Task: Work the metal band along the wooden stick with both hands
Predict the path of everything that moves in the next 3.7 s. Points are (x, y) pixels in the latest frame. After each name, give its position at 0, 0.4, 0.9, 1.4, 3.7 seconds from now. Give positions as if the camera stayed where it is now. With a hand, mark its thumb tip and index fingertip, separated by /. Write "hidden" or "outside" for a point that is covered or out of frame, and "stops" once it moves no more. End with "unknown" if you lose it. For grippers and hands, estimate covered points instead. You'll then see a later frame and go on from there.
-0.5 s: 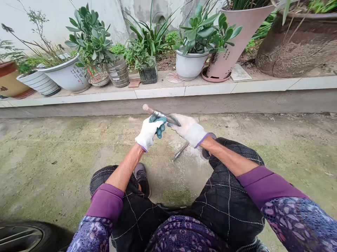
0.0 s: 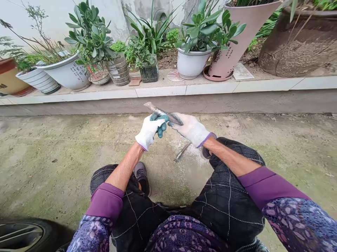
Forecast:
wooden stick with metal band: (162, 114) (164, 115) (162, 115) (162, 114) (178, 124)
left hand: (168, 119)/(165, 120) (168, 120)/(166, 121) (169, 121)/(168, 120) (168, 119)/(165, 119) (170, 137)/(171, 136)
right hand: (170, 126)/(170, 123) (172, 126)/(172, 123) (170, 127)/(171, 124) (170, 127)/(170, 124) (186, 130)/(187, 127)

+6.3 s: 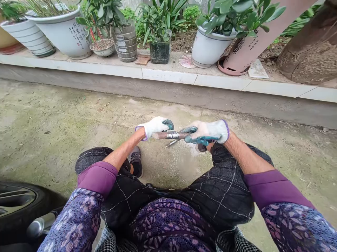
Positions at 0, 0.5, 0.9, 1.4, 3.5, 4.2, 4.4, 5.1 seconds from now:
wooden stick with metal band: (174, 135) (181, 113) (183, 107) (183, 120) (180, 121) (168, 104) (162, 108) (162, 107)
left hand: (169, 130)/(172, 131) (172, 127)/(175, 125) (172, 115)/(176, 115) (173, 124)/(175, 125) (170, 123)/(170, 125) (173, 91)/(168, 95) (174, 96)/(171, 99) (168, 115)/(168, 113)
right hand: (185, 140)/(182, 139) (187, 118)/(189, 116) (185, 118)/(179, 115) (192, 126)/(191, 124) unknown

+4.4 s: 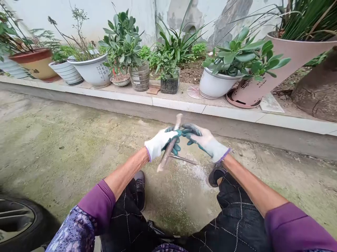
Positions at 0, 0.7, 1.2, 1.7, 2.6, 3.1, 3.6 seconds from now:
wooden stick with metal band: (171, 143) (171, 141) (180, 156) (166, 139) (170, 165) (163, 131) (177, 136)
left hand: (183, 134)/(180, 135) (177, 150)/(177, 146) (189, 168)/(182, 166) (168, 146)/(168, 143) (170, 165)/(171, 165) (167, 136)/(167, 135) (181, 146)/(181, 143)
right hand: (187, 139)/(184, 133) (193, 154)/(189, 155) (189, 154)/(187, 158) (185, 160)/(182, 162) unknown

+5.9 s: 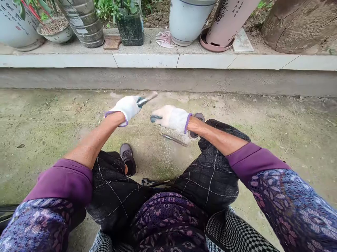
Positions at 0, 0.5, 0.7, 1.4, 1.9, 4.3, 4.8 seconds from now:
wooden stick with metal band: (145, 110) (143, 101) (134, 104) (141, 105) (128, 106) hidden (140, 109)
right hand: (154, 119)/(156, 122) (161, 107)/(159, 111) (154, 118)/(154, 121) (155, 113)/(155, 116) (157, 111)/(154, 115) (162, 113)/(158, 116) (156, 120)/(153, 122)

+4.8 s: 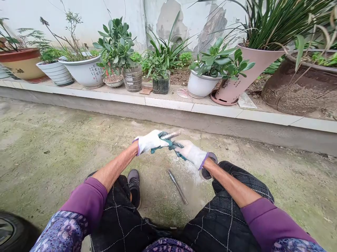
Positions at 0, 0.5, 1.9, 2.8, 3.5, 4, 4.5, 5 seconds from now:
wooden stick with metal band: (162, 139) (168, 135) (162, 136) (171, 148) (167, 146) (164, 140) (168, 139) (172, 139)
left hand: (170, 146)/(168, 146) (171, 144)/(171, 142) (165, 140)/(164, 139) (170, 153)/(169, 154) (166, 148)/(165, 149) (165, 143)/(165, 143) unknown
right hand: (174, 150)/(171, 152) (179, 141)/(175, 142) (175, 150)/(172, 152) (181, 146)/(178, 148) (183, 139)/(180, 141) (177, 149)/(175, 151) (178, 147)/(177, 150) (183, 138)/(180, 140)

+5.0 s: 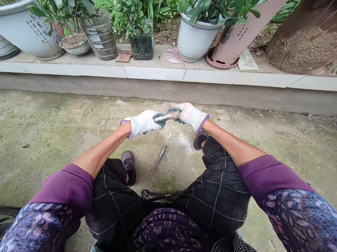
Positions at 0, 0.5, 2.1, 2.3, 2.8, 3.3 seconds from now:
wooden stick with metal band: (159, 118) (155, 123) (158, 124) (159, 121) (154, 116) (154, 109)
left hand: (160, 128)/(162, 126) (152, 126)/(151, 126) (156, 130)/(157, 129) (160, 132)/(163, 128) (152, 123)/(152, 121) (161, 120)/(161, 118)
right hand: (171, 115)/(168, 117) (168, 119)/(165, 121) (170, 117)/(167, 120) (169, 116)/(166, 118) (165, 122)/(161, 124) (166, 119)/(162, 120)

